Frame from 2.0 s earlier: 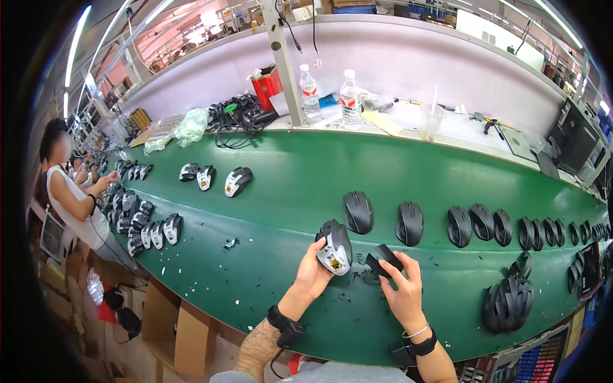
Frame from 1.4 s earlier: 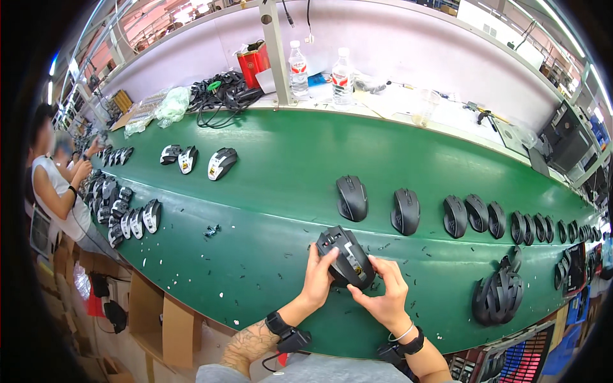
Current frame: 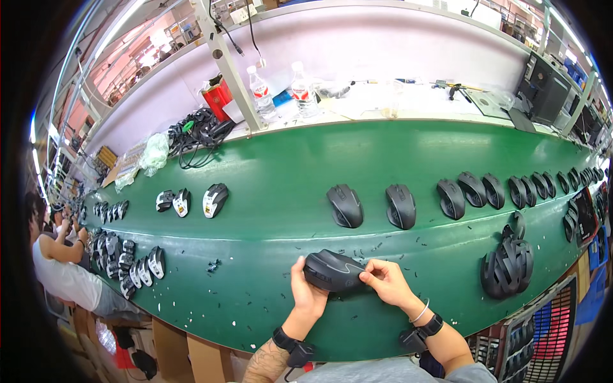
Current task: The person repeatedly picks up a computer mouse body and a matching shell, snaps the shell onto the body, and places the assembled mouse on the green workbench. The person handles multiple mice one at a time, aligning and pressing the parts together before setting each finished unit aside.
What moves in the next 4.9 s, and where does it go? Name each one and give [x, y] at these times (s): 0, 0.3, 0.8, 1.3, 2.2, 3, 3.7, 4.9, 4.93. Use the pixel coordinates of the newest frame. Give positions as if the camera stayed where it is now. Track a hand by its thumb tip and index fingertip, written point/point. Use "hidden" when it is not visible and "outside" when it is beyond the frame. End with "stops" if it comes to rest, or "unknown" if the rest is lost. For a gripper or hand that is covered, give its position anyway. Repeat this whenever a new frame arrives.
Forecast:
black and silver mouse body: [332, 275] [341, 269] [349, 261] [303, 221] [312, 225] stops
black mouse top shell: [334, 268] [342, 263] [350, 254] [306, 216] [312, 223] stops
black and silver mouse body: [216, 199] [216, 199] [216, 199] [216, 199] [216, 199] [216, 199] [216, 199] [315, 257] [317, 258]
black mouse top shell: hidden hidden hidden [495, 256] [367, 269] [345, 267] [353, 271] [354, 267] [353, 266]
left hand: [303, 258]/[323, 255] [296, 256]/[328, 260] [347, 274]/[352, 284] [285, 224]/[286, 238] [351, 265]/[349, 279] [330, 258]/[331, 273] [344, 259]/[350, 271] [305, 244]/[311, 237] [307, 246]/[312, 238]
right hand: [361, 273]/[365, 280] [371, 259]/[360, 270] [377, 256]/[362, 268] [486, 260]/[497, 247] [372, 279]/[371, 249] [341, 286]/[355, 247] [353, 285]/[356, 256] [358, 288]/[363, 252] [357, 287]/[363, 252]

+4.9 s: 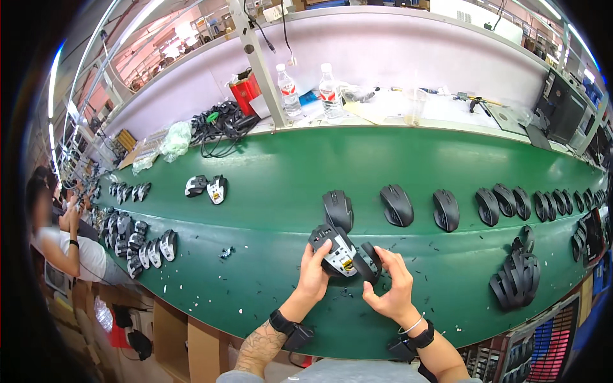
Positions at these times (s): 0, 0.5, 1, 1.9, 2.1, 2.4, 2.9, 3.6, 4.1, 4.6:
black and silver mouse body: [334, 250] [348, 261] [348, 268] [340, 261] [344, 263] [344, 264] [343, 262] [350, 263] stops
black mouse top shell: [367, 262] [354, 261] [353, 266] [343, 254] [346, 256] [347, 258] [346, 256] [351, 257] [358, 254] [355, 254]
left hand: [324, 240]/[329, 233] [344, 266]/[342, 250] [359, 271]/[341, 251] [341, 266]/[317, 241] [344, 269]/[320, 243] [345, 266]/[321, 242] [335, 260]/[328, 245] [309, 243]/[330, 248] [322, 246]/[338, 271] [356, 271]/[358, 285]
right hand: [368, 284]/[378, 250] [358, 281]/[373, 254] [357, 285]/[365, 257] [369, 263]/[364, 261] [370, 264]/[368, 270] [371, 263]/[369, 271] [359, 269]/[360, 266] [374, 261]/[369, 265] [383, 251]/[368, 260] [382, 254]/[364, 266]

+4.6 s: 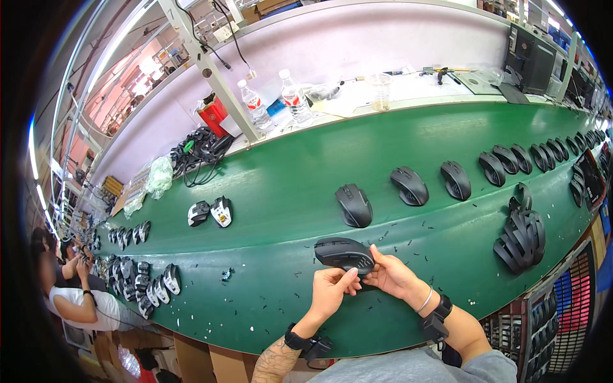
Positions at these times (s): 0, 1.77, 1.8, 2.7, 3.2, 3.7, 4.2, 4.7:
black and silver mouse body: [345, 259] [315, 219] stops
black mouse top shell: [345, 251] [315, 217] stops
black and silver mouse body: [222, 211] [222, 211] [222, 211] [222, 211] [257, 218] [311, 261] [328, 267] [317, 263]
black mouse top shell: hidden [500, 245] [486, 244] [367, 243] [365, 246] [352, 260] [351, 260] [329, 255]
left hand: [352, 268]/[359, 281] [329, 263]/[325, 260] [335, 266]/[330, 260] [267, 194]/[244, 190] [277, 213]/[255, 213] [324, 253]/[317, 243] [353, 270]/[338, 251] [327, 263]/[320, 248]
right hand: [375, 245]/[361, 261] [501, 263]/[508, 228] [489, 264]/[497, 225] [370, 258]/[365, 233] [371, 262]/[362, 248] [355, 279]/[359, 248] [355, 277]/[362, 254] [358, 263]/[357, 267]

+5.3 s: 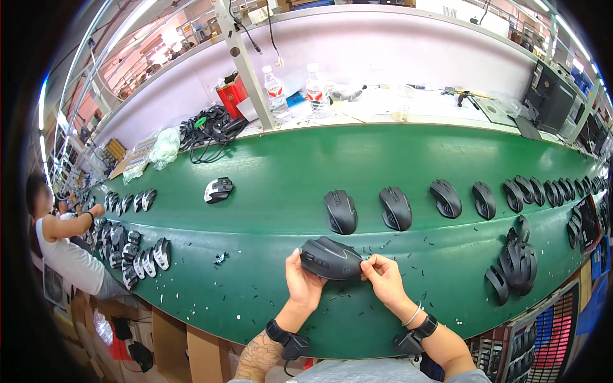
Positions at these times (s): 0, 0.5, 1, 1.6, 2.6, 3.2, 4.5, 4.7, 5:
black and silver mouse body: [331, 262] [339, 264] [341, 260] [285, 208] [329, 217] stops
black mouse top shell: [332, 257] [340, 257] [341, 252] [286, 205] [325, 213] stops
black mouse top shell: [496, 283] [496, 283] [496, 283] [493, 275] [491, 284] [487, 284] [473, 283] stops
left hand: [301, 251]/[319, 247] [303, 250]/[322, 250] [348, 272]/[355, 285] [280, 210]/[275, 224] outside outside [393, 372]/outside [414, 375]/outside [397, 370]/outside
right hand: [360, 262]/[362, 271] [372, 252]/[357, 262] [375, 252]/[357, 261] [491, 285]/[501, 272] [493, 296]/[499, 287] [489, 295]/[495, 287] [472, 297]/[480, 286] stops

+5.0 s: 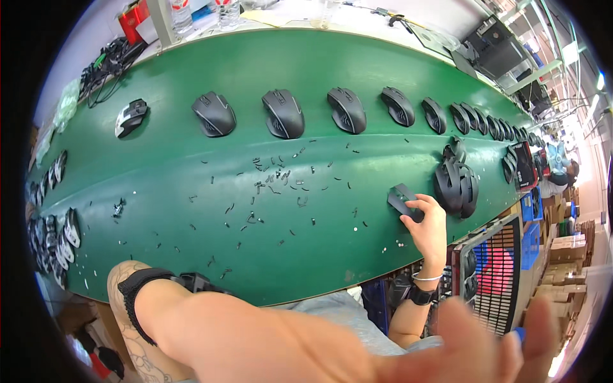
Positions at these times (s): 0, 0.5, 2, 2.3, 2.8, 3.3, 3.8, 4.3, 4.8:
black and silver mouse body: [131, 118] [131, 118] [217, 167] [224, 182] [248, 194] [254, 204] [256, 206] [238, 198] [241, 193]
black mouse top shell: [405, 202] [301, 172] [274, 164] [255, 177] [254, 183] [254, 184] [256, 186] [231, 180] [233, 177]
left hand: [346, 322]/[389, 341] [260, 168]/[281, 170] [192, 154]/[209, 148] [210, 167]/[218, 162] [212, 178]/[246, 164] [255, 187]/[240, 170] [258, 189]/[241, 171] [224, 183]/[218, 164] [192, 162]/[209, 160]
right hand: [406, 218]/[411, 203] [306, 196]/[314, 147] [270, 198]/[273, 153] [261, 212]/[271, 163] [256, 214]/[264, 172] [258, 213]/[262, 172] [259, 217]/[265, 173] [262, 183]/[260, 195] [266, 177]/[265, 189]

